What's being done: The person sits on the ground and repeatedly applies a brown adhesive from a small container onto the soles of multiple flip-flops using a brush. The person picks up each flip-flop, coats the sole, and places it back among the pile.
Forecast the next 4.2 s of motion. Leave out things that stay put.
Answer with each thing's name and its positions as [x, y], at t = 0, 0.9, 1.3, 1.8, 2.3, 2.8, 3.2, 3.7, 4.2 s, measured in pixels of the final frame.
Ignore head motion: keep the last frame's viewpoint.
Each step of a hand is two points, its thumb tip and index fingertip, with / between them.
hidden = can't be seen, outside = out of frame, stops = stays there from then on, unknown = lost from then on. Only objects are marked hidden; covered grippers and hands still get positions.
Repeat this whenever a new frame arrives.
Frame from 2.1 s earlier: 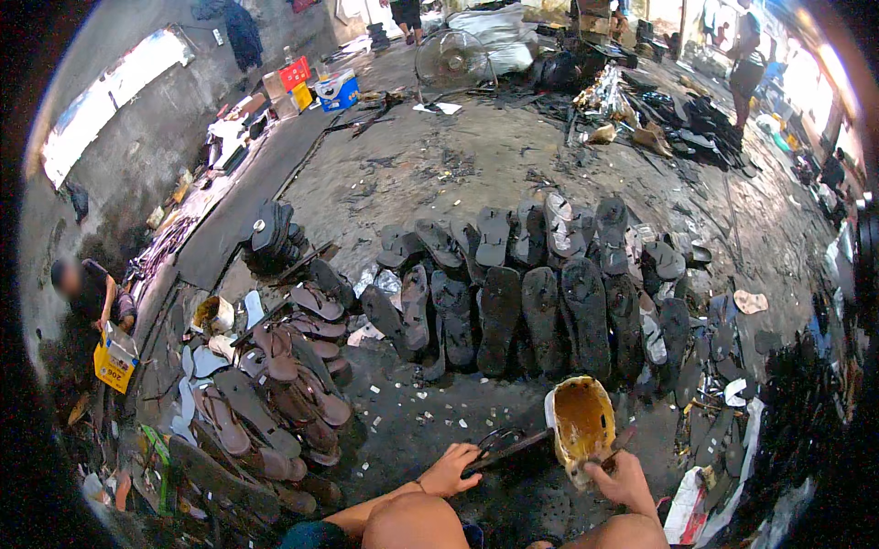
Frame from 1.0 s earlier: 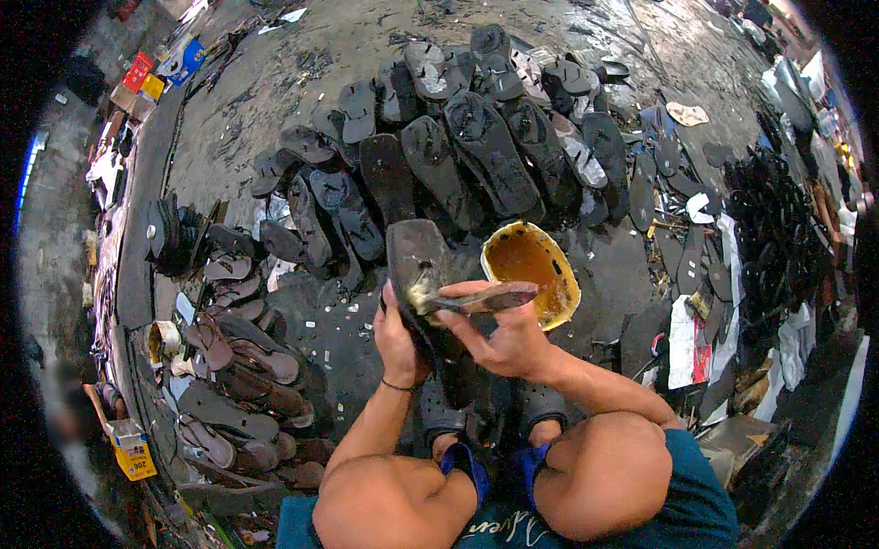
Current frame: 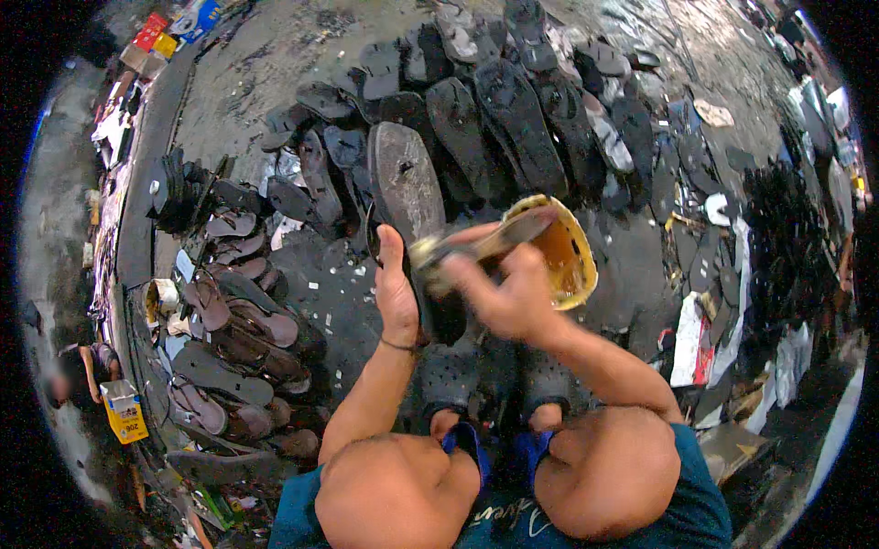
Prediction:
wooden-handled glue brush: [481, 246] [549, 212] [613, 101] [594, 237] [570, 264] [498, 222] [480, 272] [473, 260] [496, 243]
dark brown flip-flop: [415, 226] [465, 114] [612, 45] [589, 46] stops
dark brown flip-flop: hidden hidden [244, 298] [428, 332] [431, 325] [455, 319] [415, 307] [396, 227] [406, 216]
left hand: [363, 230]/[420, 215] [397, 245]/[397, 226] [227, 313]/[214, 295] [421, 397]/[416, 357] [438, 294]/[434, 272] [401, 266]/[432, 254] [377, 274]/[419, 259] [348, 240]/[411, 230] [352, 226]/[416, 218]
right hand: [458, 264]/[459, 245] [514, 239]/[520, 242] [625, 81]/[623, 96] [570, 250]/[581, 239] [540, 286]/[540, 269] [458, 266]/[458, 242] [482, 261]/[473, 253] [457, 270]/[462, 256] [478, 256]/[481, 243]

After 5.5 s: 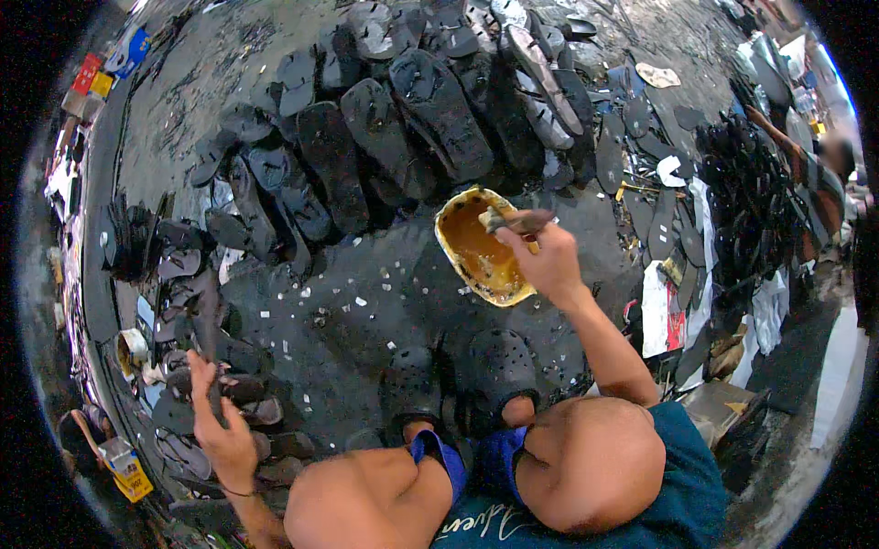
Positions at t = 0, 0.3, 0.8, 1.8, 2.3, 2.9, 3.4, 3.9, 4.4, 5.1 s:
wooden-handled glue brush: [515, 222] [555, 259] [389, 246] [415, 254] [389, 256] [421, 254] [531, 206] [554, 299] [542, 262] [407, 266]
dark brown flip-flop: [206, 336] [356, 336] [376, 315] [369, 347] [334, 246] [309, 205] [244, 206] stops
dark brown flip-flop: hidden hidden [204, 369] [204, 369] [204, 369] [204, 369] [187, 367] [403, 323] [421, 278] [370, 308]
left hand: [227, 401]/[207, 362] [379, 399]/[361, 358] [324, 286]/[349, 266] [317, 341]/[371, 320] [286, 268]/[351, 246] [264, 226]/[296, 205] [238, 374]/[216, 353] [387, 398]/[380, 366] [436, 319]/[407, 285] [323, 289]/[358, 270]
right hand: [510, 227]/[517, 215] [540, 280]/[548, 270] [381, 264]/[381, 239] [395, 265]/[392, 254] [348, 318]/[344, 297] [392, 282]/[390, 266] [507, 219]/[517, 207] [536, 307]/[550, 295] [517, 282]/[520, 268] [390, 276]/[390, 254]

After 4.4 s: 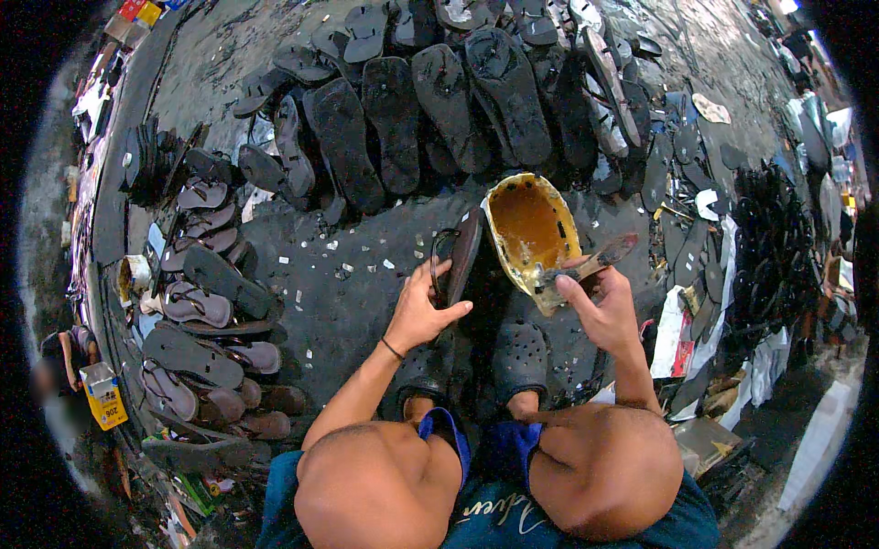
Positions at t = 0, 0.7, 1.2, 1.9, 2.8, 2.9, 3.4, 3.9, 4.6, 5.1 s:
wooden-handled glue brush: [588, 266] [467, 239] [459, 248] [414, 276] [490, 244] [520, 232] [590, 225] [578, 314] [521, 242] [497, 189]
dark brown flip-flop: [463, 258] [407, 276] [403, 249] [402, 201] [278, 81] [266, 80] stops
dark brown flip-flop: [229, 281] [229, 281] [229, 281] [229, 281] [229, 281] [229, 281] [212, 278] [405, 293] [412, 265] [405, 263]
left hand: [468, 301]/[444, 262] [363, 247]/[403, 235] [363, 240]/[407, 237] [349, 216]/[408, 216] [233, 116]/[258, 101] [238, 148]/[252, 142] [246, 292]/[212, 279] [376, 332]/[363, 317] [412, 248]/[414, 225] [393, 241]/[421, 231]
right hand: [561, 281]/[565, 268] [447, 245]/[452, 224] [454, 241]/[455, 226] [408, 269]/[413, 242] [468, 256]/[471, 240] [494, 244]/[498, 230] [571, 238]/[581, 228] [570, 315]/[582, 308] [487, 256]/[496, 232] [459, 218]/[464, 195]

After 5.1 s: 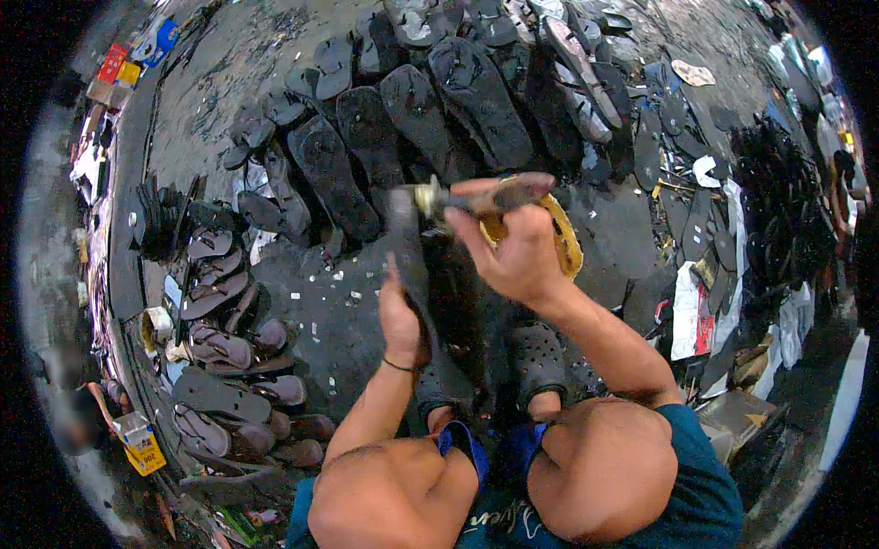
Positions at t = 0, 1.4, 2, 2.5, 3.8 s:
wooden-handled glue brush: [481, 199] [474, 218] [509, 244] [599, 210] [539, 231]
dark brown flip-flop: [412, 281] [354, 222] [295, 94] [277, 109] [277, 109]
dark brown flip-flop: hidden hidden [237, 315] [245, 319] [442, 276]
left hand: [395, 263]/[422, 249] [308, 230]/[371, 208] [262, 118]/[291, 101] [264, 300]/[250, 283] [424, 251]/[443, 236]
right hand: [448, 234]/[449, 210] [451, 241]/[453, 224] [486, 258]/[490, 243] [563, 220]/[571, 208] [499, 247]/[504, 224]

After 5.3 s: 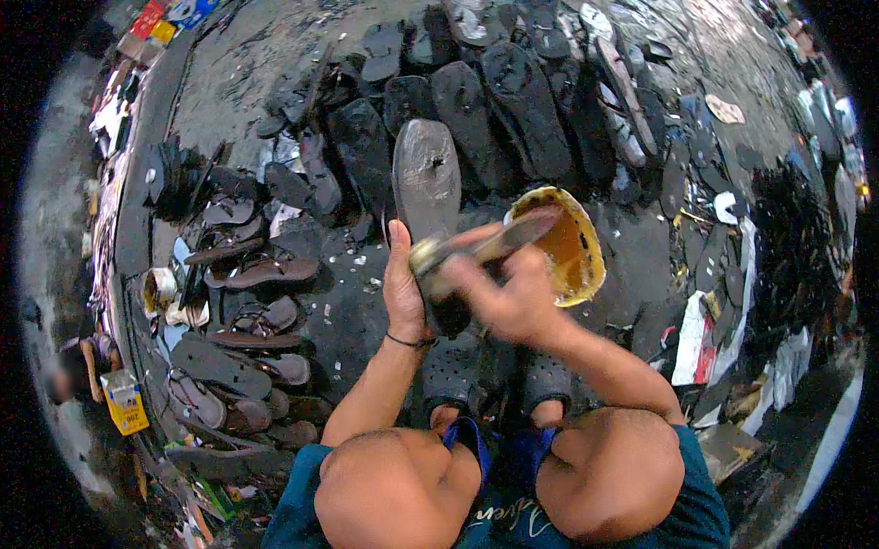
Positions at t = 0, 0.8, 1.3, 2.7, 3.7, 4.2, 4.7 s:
wooden-handled glue brush: [483, 247] [531, 245] [610, 228] [508, 228] [503, 253] [536, 232] [453, 278]
dark brown flip-flop: [430, 220] [363, 84] [350, 52] stops
dark brown flip-flop: [268, 272] [268, 272] [258, 272] [456, 311] [459, 222] [412, 199] [426, 196]
left hand: [382, 221]/[437, 223] [325, 95]/[359, 74] [303, 288]/[299, 253] [400, 257]/[427, 246] [439, 258]/[431, 229] [383, 226]/[418, 211] [392, 216]/[452, 228]
right hand: [463, 266]/[465, 246] [508, 255]/[509, 239] [580, 243]/[589, 232] [476, 248]/[479, 231] [480, 291]/[483, 272] [492, 246]/[491, 235] [447, 266]/[452, 248]

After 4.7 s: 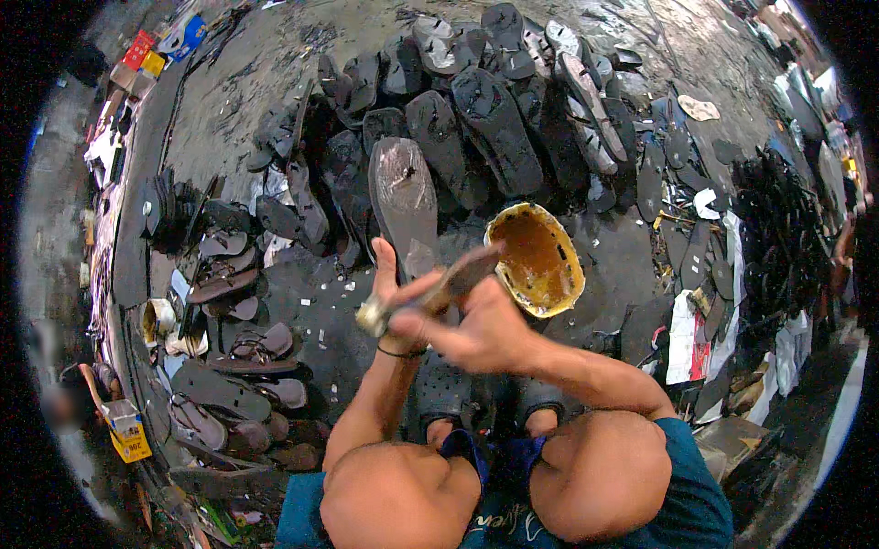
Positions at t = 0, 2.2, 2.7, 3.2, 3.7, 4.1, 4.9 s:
wooden-handled glue brush: [430, 292] [585, 238] [602, 277] [593, 259] [579, 276] [627, 283] [582, 290]
dark brown flip-flop: [407, 220] [386, 68] stops
dark brown flip-flop: [224, 285] [245, 280] [272, 303] [310, 331] [363, 365] stops
dark brown flip-flop: [227, 264] hidden hidden hidden [328, 387] [319, 386] [319, 386]
dark brown flip-flop: [222, 244] hidden hidden hidden [308, 413] [304, 410] [295, 402]
dark brown flip-flop: [231, 215] [231, 215] [231, 215] [231, 215] [231, 215] [221, 212] [358, 345]
left hand: [374, 240]/[430, 248] [262, 273]/[254, 246] [259, 250]/[253, 243] [206, 287]/[188, 260] [381, 456]/[392, 439] [248, 219]/[239, 227] [393, 367]/[388, 352]
right hand: [423, 281]/[428, 264] [546, 235]/[546, 235] [574, 274]/[574, 274] [572, 258]/[568, 260] [566, 272]/[562, 267] [605, 272]/[599, 267] [571, 301]/[584, 287]

